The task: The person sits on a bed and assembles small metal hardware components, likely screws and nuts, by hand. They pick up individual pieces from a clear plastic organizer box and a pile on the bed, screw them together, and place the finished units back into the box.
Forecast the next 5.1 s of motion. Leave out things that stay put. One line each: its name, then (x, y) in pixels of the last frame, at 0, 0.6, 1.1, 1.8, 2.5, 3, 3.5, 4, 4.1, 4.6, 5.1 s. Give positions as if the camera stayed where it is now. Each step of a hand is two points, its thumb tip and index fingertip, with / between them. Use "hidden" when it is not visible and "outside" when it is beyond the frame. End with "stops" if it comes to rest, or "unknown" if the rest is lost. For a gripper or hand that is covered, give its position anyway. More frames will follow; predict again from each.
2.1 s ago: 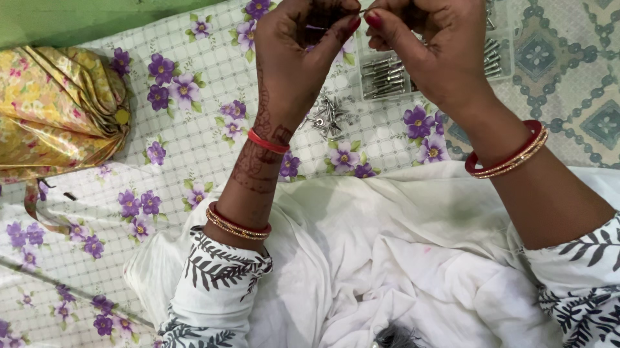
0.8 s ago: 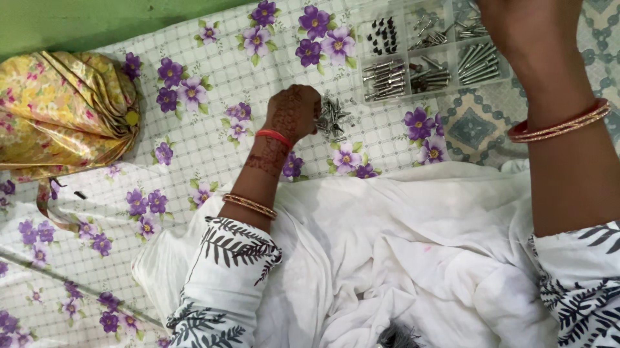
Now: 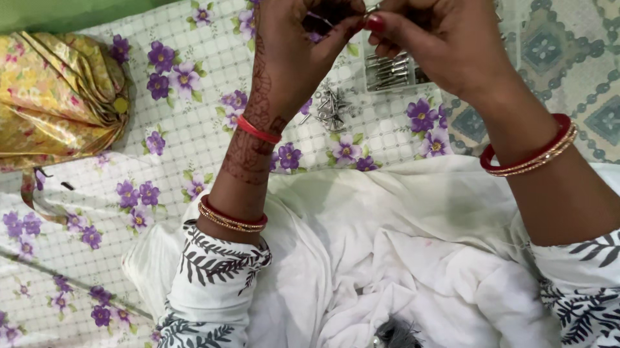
left hand: (361, 15)/(354, 7) (353, 12)/(345, 13) (354, 14)/(348, 6) (358, 17)/(348, 6) (297, 109)/(286, 87) (290, 115)/(283, 101) (310, 88)/(304, 82) (357, 18)/(355, 5) (358, 19)/(354, 8) (358, 13)/(349, 9) (358, 14)/(346, 13)

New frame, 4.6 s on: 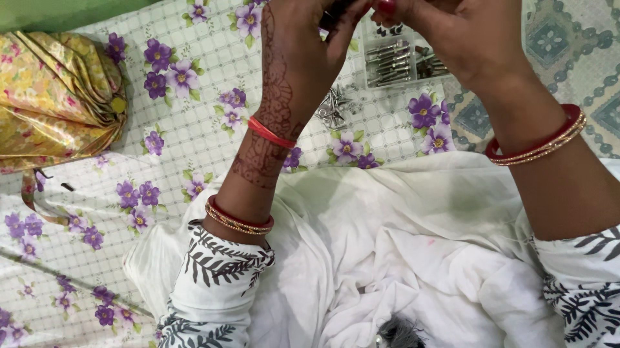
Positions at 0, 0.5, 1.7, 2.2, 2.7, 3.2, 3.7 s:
small silver screw: hidden hidden hidden hidden (345, 53) (374, 2) hidden
left hand: outside (366, 1)/outside (328, 79)/(317, 76) (325, 90)/(316, 78) (337, 45)/(337, 43) outside (363, 3)/outside
right hand: (390, 1)/outside (393, 3)/(393, 7) unknown

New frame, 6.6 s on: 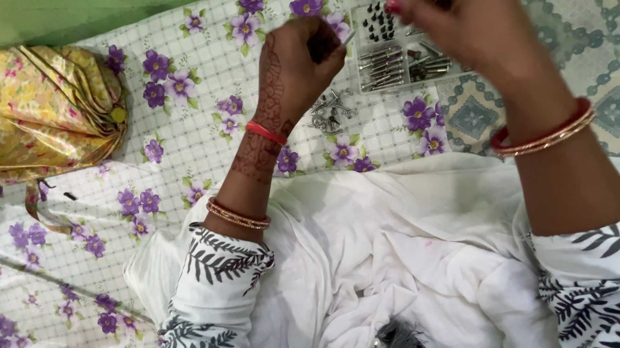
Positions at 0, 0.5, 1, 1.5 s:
small silver screw: (348, 40) (351, 28) (354, 13) (356, 13)
left hand: (343, 49)/(329, 47) (357, 19)/(348, 14) (346, 14)/(344, 5) (340, 15)/(341, 5)

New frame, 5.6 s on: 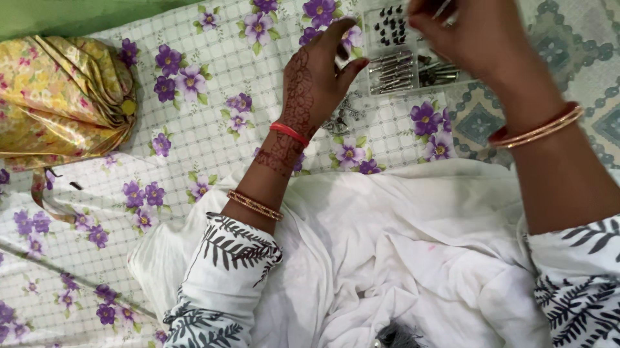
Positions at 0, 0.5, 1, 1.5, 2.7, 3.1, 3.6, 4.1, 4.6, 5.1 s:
left hand: (364, 60)/(351, 26) (360, 40)/(359, 39) (361, 39)/(359, 39) (339, 59)/(341, 57) (320, 100)/(322, 98) (339, 56)/(336, 52) (368, 34)/(366, 21) (372, 36)/(366, 26) stops

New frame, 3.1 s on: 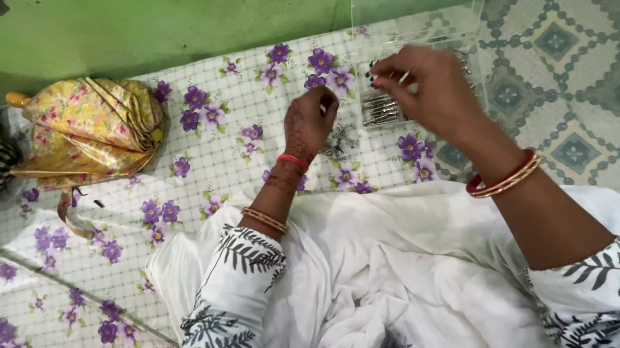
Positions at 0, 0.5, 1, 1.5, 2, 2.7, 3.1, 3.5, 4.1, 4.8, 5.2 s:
left hand: (336, 104)/(333, 101) (360, 89)/(358, 78) (364, 90)/(358, 82) (363, 87)/(360, 81) (365, 88)/(361, 81) (362, 90)/(360, 83) (362, 88)/(358, 80) (363, 89)/(360, 83) (364, 92)/(358, 85) (340, 134)/(333, 125) (334, 132)/(331, 127)
right hand: (379, 82)/(374, 68) (373, 88)/(368, 82) (372, 94)/(369, 83) (376, 91)/(375, 77) (377, 91)/(374, 80) (376, 92)/(375, 81) (376, 94)/(374, 82) (377, 93)/(374, 83) (374, 93)/(372, 89) (492, 72)/(482, 73) (498, 75)/(484, 69)

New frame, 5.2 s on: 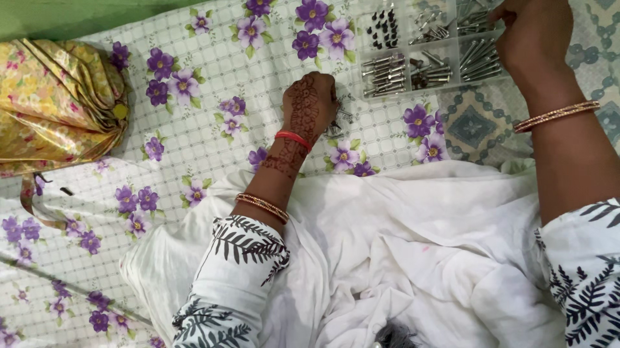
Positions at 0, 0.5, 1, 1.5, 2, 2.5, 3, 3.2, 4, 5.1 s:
small silver screw: hidden hidden (364, 49) (372, 44) (372, 46) (372, 45) (375, 44) (374, 40) (373, 45) hidden
left hand: (330, 102)/(326, 96) (332, 104)/(326, 96) (357, 55)/(357, 45) (368, 48)/(365, 36) (368, 48)/(367, 35) (366, 44)/(365, 33) (367, 46)/(366, 35) (366, 44)/(364, 34) (367, 42)/(364, 33) (337, 69)/(337, 66)
right hand: (513, 29)/(498, 23) (509, 41)/(494, 34) (426, 23)/(422, 20) (383, 45)/(382, 39) (379, 45)/(377, 37) (381, 46)/(378, 41) (378, 46)/(380, 38) (381, 46)/(380, 37) (382, 47)/(378, 40) (513, 2)/(505, 8)

